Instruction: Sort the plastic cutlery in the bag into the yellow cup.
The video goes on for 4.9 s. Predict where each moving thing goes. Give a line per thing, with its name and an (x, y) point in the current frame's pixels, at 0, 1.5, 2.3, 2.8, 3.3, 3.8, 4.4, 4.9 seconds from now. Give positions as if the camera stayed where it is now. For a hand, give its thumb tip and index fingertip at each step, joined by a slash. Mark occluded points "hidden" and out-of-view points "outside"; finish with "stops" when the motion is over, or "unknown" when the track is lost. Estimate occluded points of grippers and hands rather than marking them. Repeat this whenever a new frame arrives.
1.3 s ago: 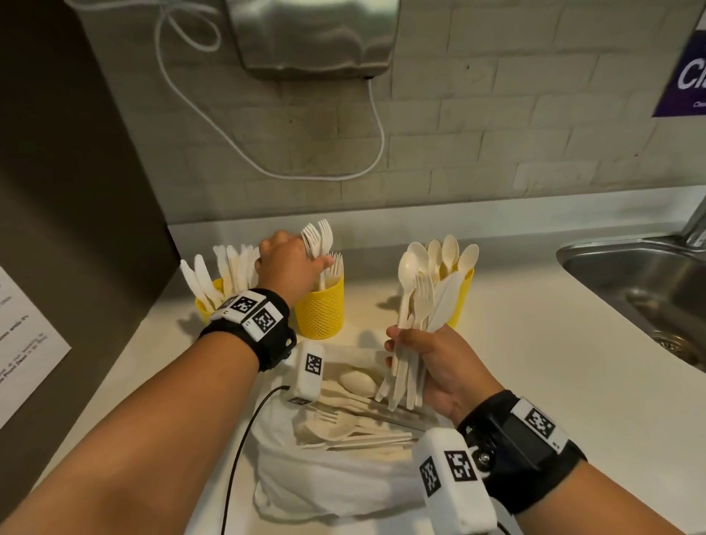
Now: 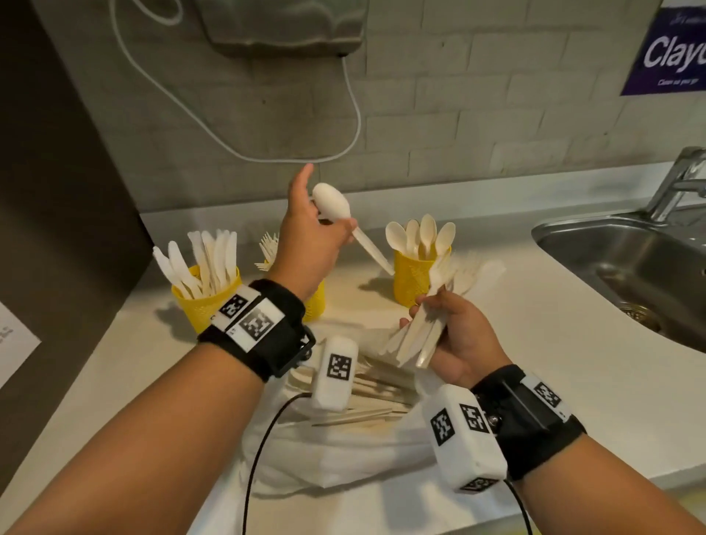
bunch of mixed plastic cutlery: (436, 312) (353, 337) (368, 321) (400, 312) (409, 311) (412, 311) (406, 312) (400, 317)
small bunch of plastic forks: hidden (325, 306) (318, 297) (272, 197) (270, 190) (290, 231) (292, 247) hidden
left hand: (351, 225)/(313, 169) (339, 293)/(333, 288) (316, 265)/(300, 228) (269, 167)/(266, 147) (267, 144)/(252, 129) (296, 205)/(293, 188) (296, 232)/(291, 188) (317, 233)/(317, 219)
right hand: (418, 301)/(420, 294) (315, 330)/(313, 319) (349, 287)/(340, 293) (386, 277)/(383, 277) (395, 282)/(394, 279) (396, 279)/(394, 279) (389, 287)/(388, 282) (383, 292)/(380, 286)

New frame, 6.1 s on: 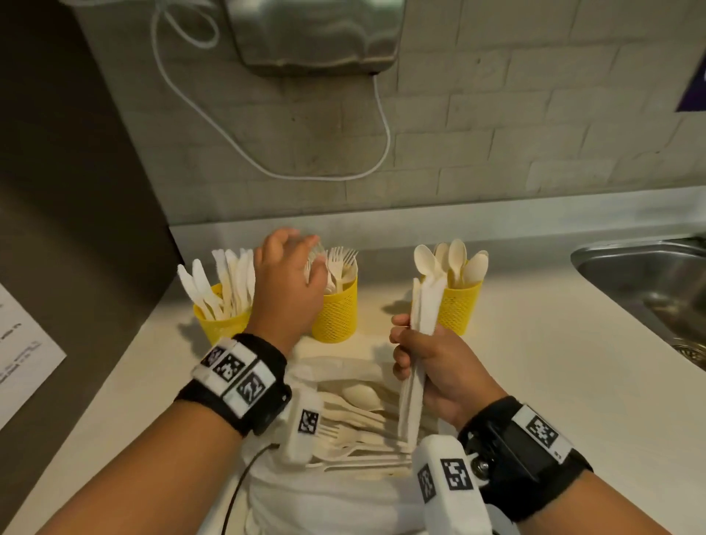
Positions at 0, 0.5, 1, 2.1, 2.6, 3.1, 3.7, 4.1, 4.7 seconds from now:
bunch of mixed plastic cutlery: (418, 353) (335, 321) hidden hidden hidden hidden hidden hidden hidden
bunch of mixed plastic cutlery: hidden hidden hidden hidden hidden hidden (373, 362) (382, 370) (388, 334)
left hand: (320, 257)/(320, 238) (344, 383)/(344, 373) unknown
right hand: (392, 333)/(394, 322) (311, 316)/(312, 323) unknown

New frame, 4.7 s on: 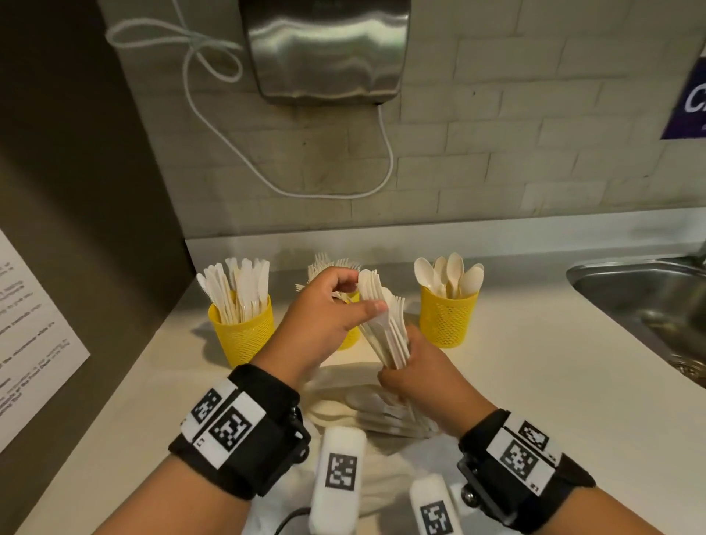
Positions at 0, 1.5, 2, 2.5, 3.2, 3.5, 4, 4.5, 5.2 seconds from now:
bunch of mixed plastic cutlery: (389, 336) (428, 342) (428, 348) (399, 342) (417, 345) (412, 347) (407, 353) (413, 355) (433, 347)
pair of plastic forks: hidden (333, 230) (351, 277) hidden hidden hidden hidden hidden hidden
few plastic knives: hidden hidden hidden (368, 315) (215, 255) (235, 289) hidden hidden hidden
few plastic spoons: hidden hidden hidden hidden hidden hidden (389, 336) (390, 317) (405, 339)
left hand: (383, 302)/(370, 271) (314, 202)/(319, 156) (344, 275)/(352, 258) (382, 327)/(380, 328) (225, 261)/(183, 199) (236, 310)/(232, 255) (403, 341)/(391, 311) (400, 302)/(395, 277) (390, 308)/(393, 286)
right hand: (378, 373)/(377, 335) (406, 334)/(409, 332) (401, 352)/(407, 331) (374, 355)/(364, 331) (389, 341)/(389, 336) (381, 344)/(382, 339) (379, 358)/(368, 329) (382, 373)/(378, 337) (408, 340)/(400, 333)

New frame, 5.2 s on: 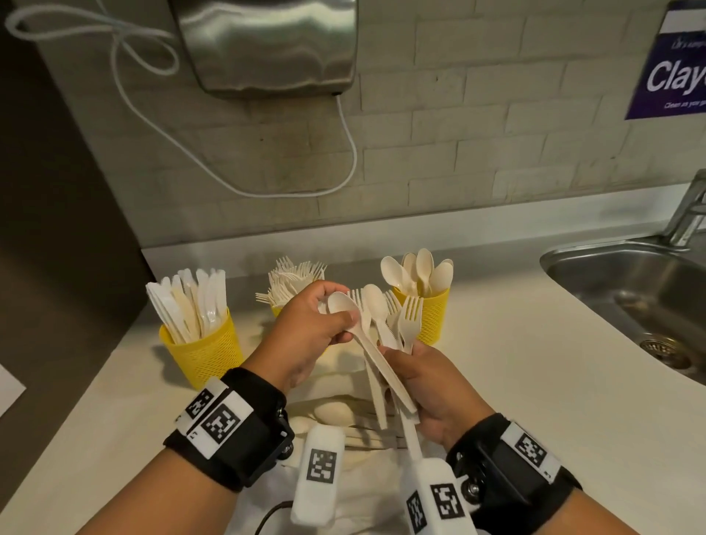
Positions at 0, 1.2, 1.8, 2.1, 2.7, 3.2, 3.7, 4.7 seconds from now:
bunch of mixed plastic cutlery: (399, 353) (470, 347) (421, 334) (393, 342) (347, 335) (352, 355) (353, 351) (413, 330)
few plastic spoons: (370, 347) (428, 274) hidden hidden hidden hidden hidden hidden
few plastic forks: hidden hidden (398, 331) (372, 334) (327, 318) (325, 344) (316, 346) (303, 248)
left hand: (353, 315)/(354, 292) (426, 273)/(429, 260) (380, 355)/(384, 352) (361, 359)/(365, 350) (352, 334)/(360, 324) (337, 324)/(346, 320) (328, 329)/(336, 318) (312, 244)/(302, 242)
right hand: (374, 348)/(365, 341) (468, 321)/(463, 312) (407, 326)/(402, 308) (377, 338)/(372, 320) (333, 371)/(324, 317) (332, 348)/(324, 340) (348, 364)/(329, 331) (402, 323)/(393, 313)

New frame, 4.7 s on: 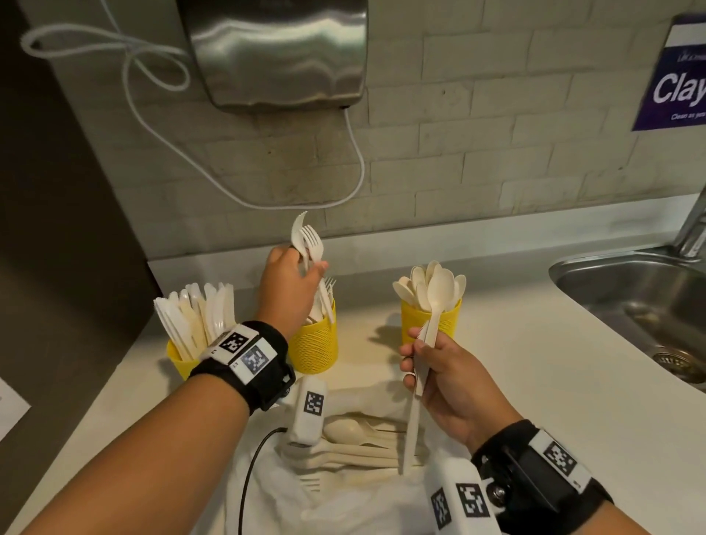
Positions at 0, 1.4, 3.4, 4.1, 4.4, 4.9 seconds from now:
few plastic forks: (312, 263) (279, 234) hidden hidden hidden hidden
bunch of mixed plastic cutlery: hidden hidden hidden hidden (344, 436) (341, 450)
left hand: (321, 258)/(311, 256) (280, 239)/(291, 246) unknown

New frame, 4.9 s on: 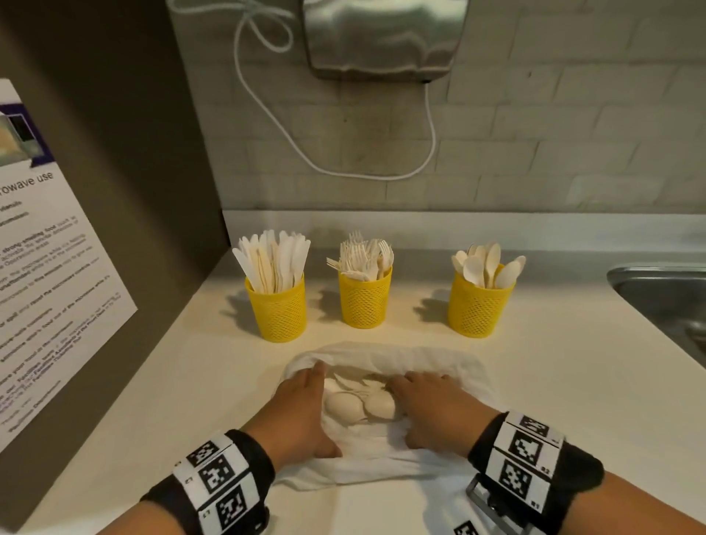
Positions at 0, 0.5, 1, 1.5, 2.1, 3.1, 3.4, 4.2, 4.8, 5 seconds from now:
bunch of mixed plastic cutlery: (375, 403) (367, 411) (399, 370) (444, 315) (446, 324) (398, 335) (412, 329) (415, 336) (408, 352) (419, 361)
few plastic knives: hidden hidden hidden hidden hidden (384, 329) (359, 319) (281, 259) hidden hidden
left hand: (346, 446)/(324, 350) (340, 465)/(322, 362) (338, 468)/(325, 379) (335, 464)/(341, 388) (356, 364)/(360, 353) (398, 316)/(390, 297) (354, 277)/(350, 263) (288, 241)/(279, 211) (393, 281)/(402, 269) (394, 270)/(402, 257)
right hand: (404, 428)/(390, 385) (391, 414)/(385, 400) (412, 404)/(400, 377) (427, 336)/(424, 302) (430, 325)/(429, 298) (385, 346)/(371, 319) (397, 319)/(405, 302) (400, 325)/(404, 303) (377, 342)/(390, 312) (390, 336)/(387, 317)

